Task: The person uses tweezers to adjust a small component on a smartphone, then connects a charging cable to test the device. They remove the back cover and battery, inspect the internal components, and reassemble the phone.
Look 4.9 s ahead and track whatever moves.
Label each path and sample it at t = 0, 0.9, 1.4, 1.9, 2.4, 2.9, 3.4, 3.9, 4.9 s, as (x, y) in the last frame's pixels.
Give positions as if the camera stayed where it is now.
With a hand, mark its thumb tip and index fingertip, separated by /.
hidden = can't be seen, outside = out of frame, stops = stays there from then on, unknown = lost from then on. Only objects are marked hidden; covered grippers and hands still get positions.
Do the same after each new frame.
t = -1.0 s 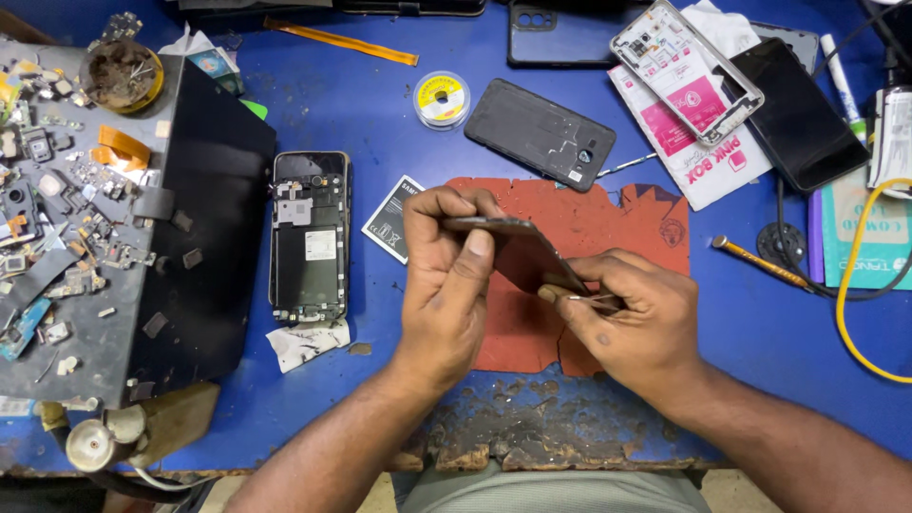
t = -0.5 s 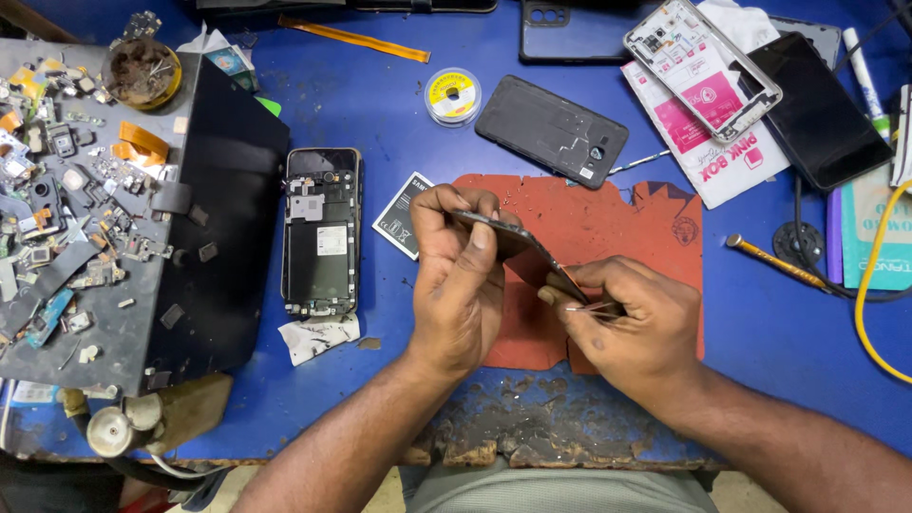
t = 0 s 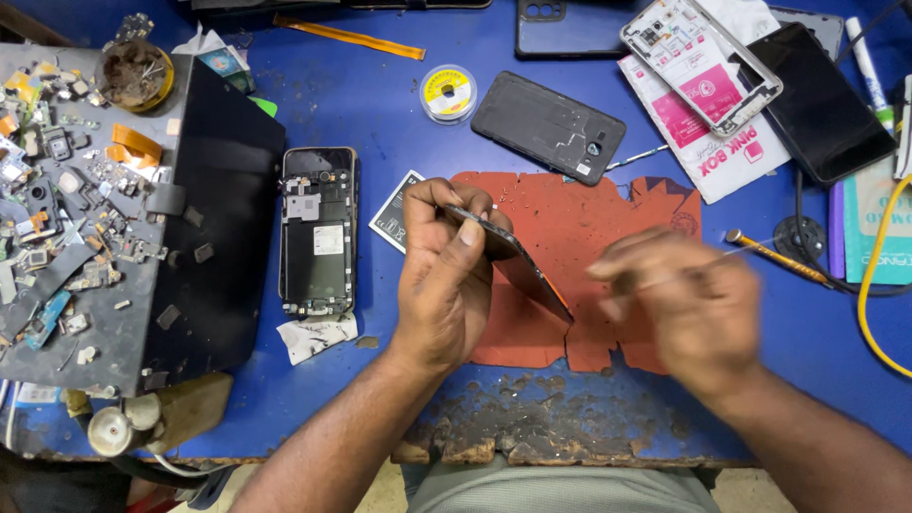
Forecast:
gold-edged smartphone display panel: (516, 265) (540, 274) stops
long metal tweezers: (636, 310) (729, 323) (716, 329) (714, 325) (709, 331) stops
left hand: (474, 228)/(455, 201) (492, 232)/(480, 213) stops
right hand: (638, 277)/(614, 277) (621, 300)/(652, 283) (604, 300)/(634, 287) (602, 299)/(629, 285) stops

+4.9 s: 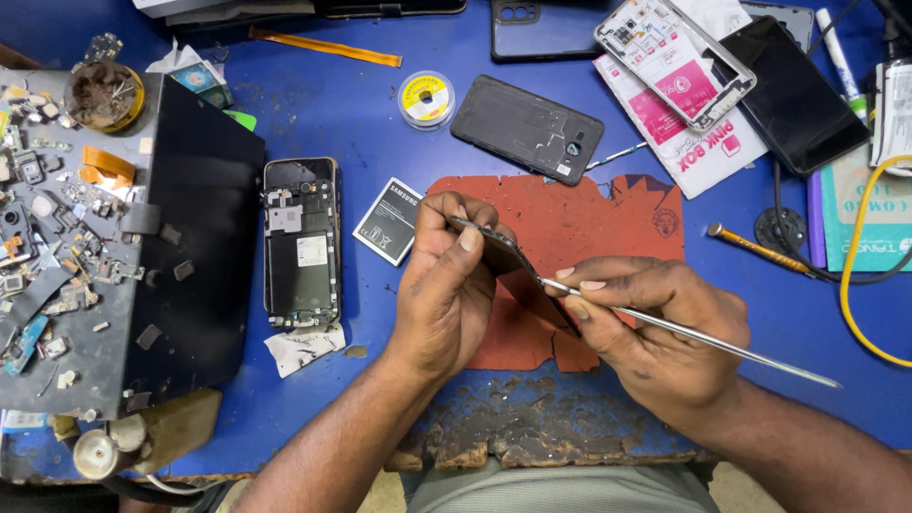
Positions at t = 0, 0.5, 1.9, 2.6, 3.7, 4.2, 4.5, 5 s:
gold-edged smartphone display panel: (517, 275) (518, 275) (520, 277) (521, 277) (519, 277) (520, 278) (520, 276) (454, 228)
long metal tweezers: (685, 331) (686, 332) (687, 333) (688, 333) (688, 335) (688, 334) (688, 331) (606, 232)
left hand: (471, 235)/(465, 219) (473, 235)/(464, 219) (473, 236)/(467, 223) (476, 236)/(467, 223) (476, 235)/(467, 222) (476, 236)/(467, 223) (473, 236)/(467, 223) (385, 189)/(378, 188)
right hand: (577, 301)/(605, 291) (576, 303)/(604, 293) (578, 302)/(604, 293) (580, 301)/(605, 291) (578, 302)/(604, 293) (577, 302)/(606, 293) (580, 301)/(610, 291) (636, 269)/(630, 229)

